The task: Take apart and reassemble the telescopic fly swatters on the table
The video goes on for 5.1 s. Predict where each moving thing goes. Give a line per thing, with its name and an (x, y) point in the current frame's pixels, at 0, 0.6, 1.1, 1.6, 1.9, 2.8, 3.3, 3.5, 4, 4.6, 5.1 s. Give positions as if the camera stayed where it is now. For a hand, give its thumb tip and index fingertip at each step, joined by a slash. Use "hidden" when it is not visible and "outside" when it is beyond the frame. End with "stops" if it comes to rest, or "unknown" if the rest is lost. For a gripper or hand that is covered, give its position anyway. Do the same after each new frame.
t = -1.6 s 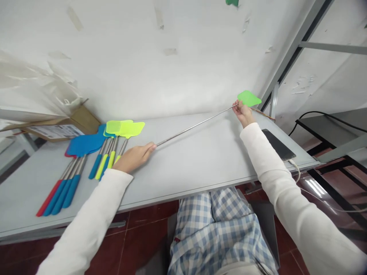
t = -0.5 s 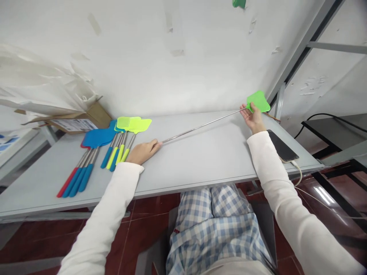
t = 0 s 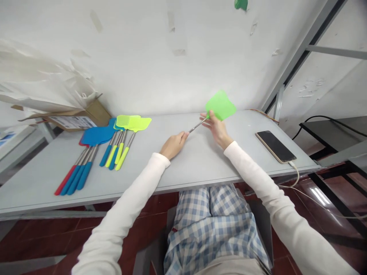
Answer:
green telescopic fly swatter: (220, 107) (202, 118) (96, 135) (99, 135) (106, 134) stops
yellow telescopic fly swatter: (139, 124) (139, 124) (139, 124) (139, 124) (139, 124) (224, 123) (225, 119) (224, 120) (233, 116) (241, 116) (241, 114)
left hand: (187, 135)/(185, 142) (177, 146)/(176, 142) (86, 165)/(85, 161) (103, 155)/(90, 155) (119, 146)/(111, 143) (192, 134)/(193, 133) (200, 134)/(199, 131) (198, 132)/(198, 132) (192, 128)/(193, 127) (183, 127)/(185, 126) (186, 131)/(184, 132)
right hand: (210, 110)/(208, 113) (197, 125)/(192, 128) (201, 135)/(195, 141) (206, 132)/(199, 139) (207, 133)/(200, 139) (203, 132)/(202, 132) (214, 120)/(211, 123) (213, 120)/(212, 122) (223, 115)/(223, 117) (230, 114)/(230, 115) (233, 114)/(233, 115)

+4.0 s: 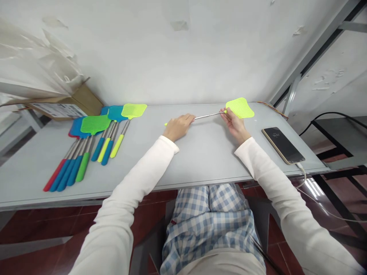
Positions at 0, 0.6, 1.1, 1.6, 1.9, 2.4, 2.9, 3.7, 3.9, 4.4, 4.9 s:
yellow telescopic fly swatter: (239, 108) (248, 108) (249, 106) (246, 105) (226, 108) (232, 105) (226, 109) (273, 85) (278, 80) (277, 87) (236, 107)
left hand: (192, 120)/(194, 119) (182, 118)/(184, 118) (185, 123)/(184, 124) (191, 126)/(188, 124) (200, 126)/(195, 123) (198, 125)/(196, 126) (202, 126)/(196, 125) (154, 138)/(152, 139) (154, 137)/(152, 140) (164, 140)/(162, 142) (193, 133)/(191, 138)
right hand: (227, 106)/(227, 108) (236, 105)/(235, 106) (239, 105)/(239, 107) (232, 105)/(232, 108) (211, 113)/(210, 116) (217, 108)/(216, 111) (211, 111)/(208, 115) (261, 87)/(257, 89) (265, 83)/(260, 85) (267, 87)/(260, 87) (227, 106)/(217, 105)

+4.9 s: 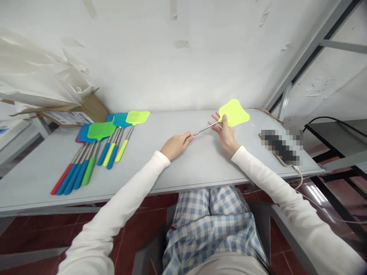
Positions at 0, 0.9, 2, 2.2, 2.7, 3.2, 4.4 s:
yellow telescopic fly swatter: (233, 114) (150, 113) (100, 131) stops
yellow fly swatter head: (138, 118) (138, 118) (138, 118) (138, 118) (138, 118) (138, 118) (228, 118)
telescopic metal rod with yellow grip: (126, 141) (126, 141) (126, 141) (126, 141) (126, 141) (124, 143) (198, 129)
left hand: (194, 138)/(191, 143) (130, 145)/(129, 145) (96, 151)/(92, 148) (105, 146)/(95, 144) (113, 154)/(110, 150) (126, 155)/(122, 147) (196, 135)/(198, 127)
right hand: (225, 113)/(216, 112) (215, 134)/(209, 134) (213, 138)/(208, 138) (213, 138)/(208, 138) (213, 138)/(208, 139) (213, 139)/(209, 139) (208, 118)/(205, 118)

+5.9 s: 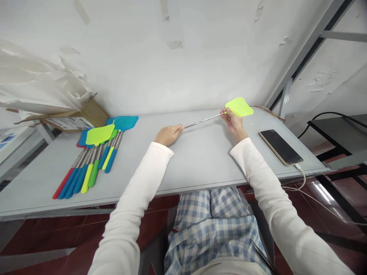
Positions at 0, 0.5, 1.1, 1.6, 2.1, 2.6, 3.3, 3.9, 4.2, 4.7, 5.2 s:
yellow fly swatter head: (239, 107) (237, 108) (223, 108) (218, 110) (223, 106) (240, 105) (219, 105) (219, 108) (220, 105) (218, 109) (234, 104)
telescopic metal rod with yellow grip: (195, 124) (194, 126) (196, 128) (195, 129) (199, 126) (176, 129) (193, 129) (195, 130) (194, 129) (198, 129) (199, 128)
left hand: (182, 129)/(181, 133) (182, 130)/(181, 135) (191, 133)/(192, 134) (196, 132)/(194, 131) (201, 128)/(198, 128) (174, 133)/(172, 134) (193, 132)/(191, 134) (196, 133)/(194, 132) (195, 131)/(194, 130) (199, 132)/(197, 133) (192, 134)/(190, 136)
right hand: (225, 108)/(226, 109) (224, 107)/(225, 109) (216, 109)/(217, 112) (206, 115)/(204, 117) (204, 113)/(204, 116) (225, 111)/(225, 112) (205, 114)/(200, 115) (203, 119)/(200, 123) (203, 117)/(195, 118) (204, 115)/(203, 122) (218, 105)/(218, 112)

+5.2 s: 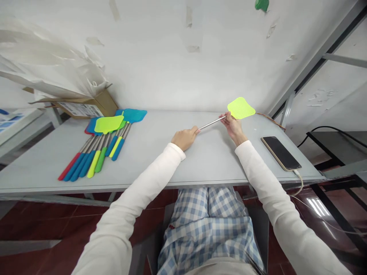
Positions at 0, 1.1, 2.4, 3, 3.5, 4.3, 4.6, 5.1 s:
yellow fly swatter head: (241, 108) (243, 105) (252, 103) (230, 119) (223, 125) (226, 123) (230, 115) (229, 116)
telescopic metal rod with yellow grip: (205, 127) (201, 125) (210, 122) (180, 129) (182, 132) (188, 131) (188, 126) (187, 126)
left hand: (199, 132)/(196, 134) (212, 123)/(212, 116) (205, 125)/(200, 128) (175, 133)/(172, 136) (179, 134)/(181, 132) (195, 131)/(191, 133) (193, 128)/(198, 123) (192, 127)/(195, 124)
right hand: (227, 107)/(225, 114) (233, 106)/(223, 108) (235, 101)/(233, 108) (219, 124)/(215, 126) (220, 128)/(230, 122) (221, 128)/(233, 118) (229, 117)/(233, 113) (228, 116)/(230, 113)

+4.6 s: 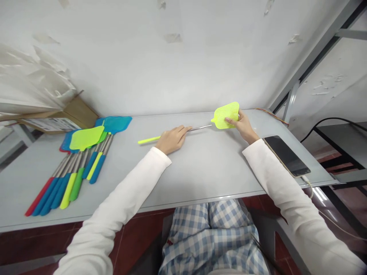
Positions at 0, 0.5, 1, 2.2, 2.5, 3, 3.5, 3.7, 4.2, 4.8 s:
yellow fly swatter head: (226, 116) (226, 117) (225, 118) (219, 127) (219, 127) (226, 98) (242, 96) (238, 103) (236, 107) (270, 100)
telescopic metal rod with yellow grip: (179, 132) (178, 133) (177, 134) (160, 145) (161, 147) (169, 140) (199, 131) (197, 138) (194, 134) (194, 136)
left hand: (186, 134)/(191, 128) (184, 134)/(187, 129) (184, 134)/(187, 130) (197, 137)/(195, 136) (199, 138)/(195, 138) (202, 120)/(199, 117) (199, 136)/(199, 129) (194, 142)/(195, 141) (185, 143)/(185, 143) (160, 154)/(161, 155)
right hand: (225, 118)/(229, 112) (224, 119)/(227, 114) (223, 120)/(225, 116) (215, 130)/(219, 129) (216, 131)/(217, 125) (203, 138)/(198, 124) (227, 100)/(220, 113) (232, 99)/(225, 114) (228, 102)/(230, 113) (256, 99)/(258, 105)

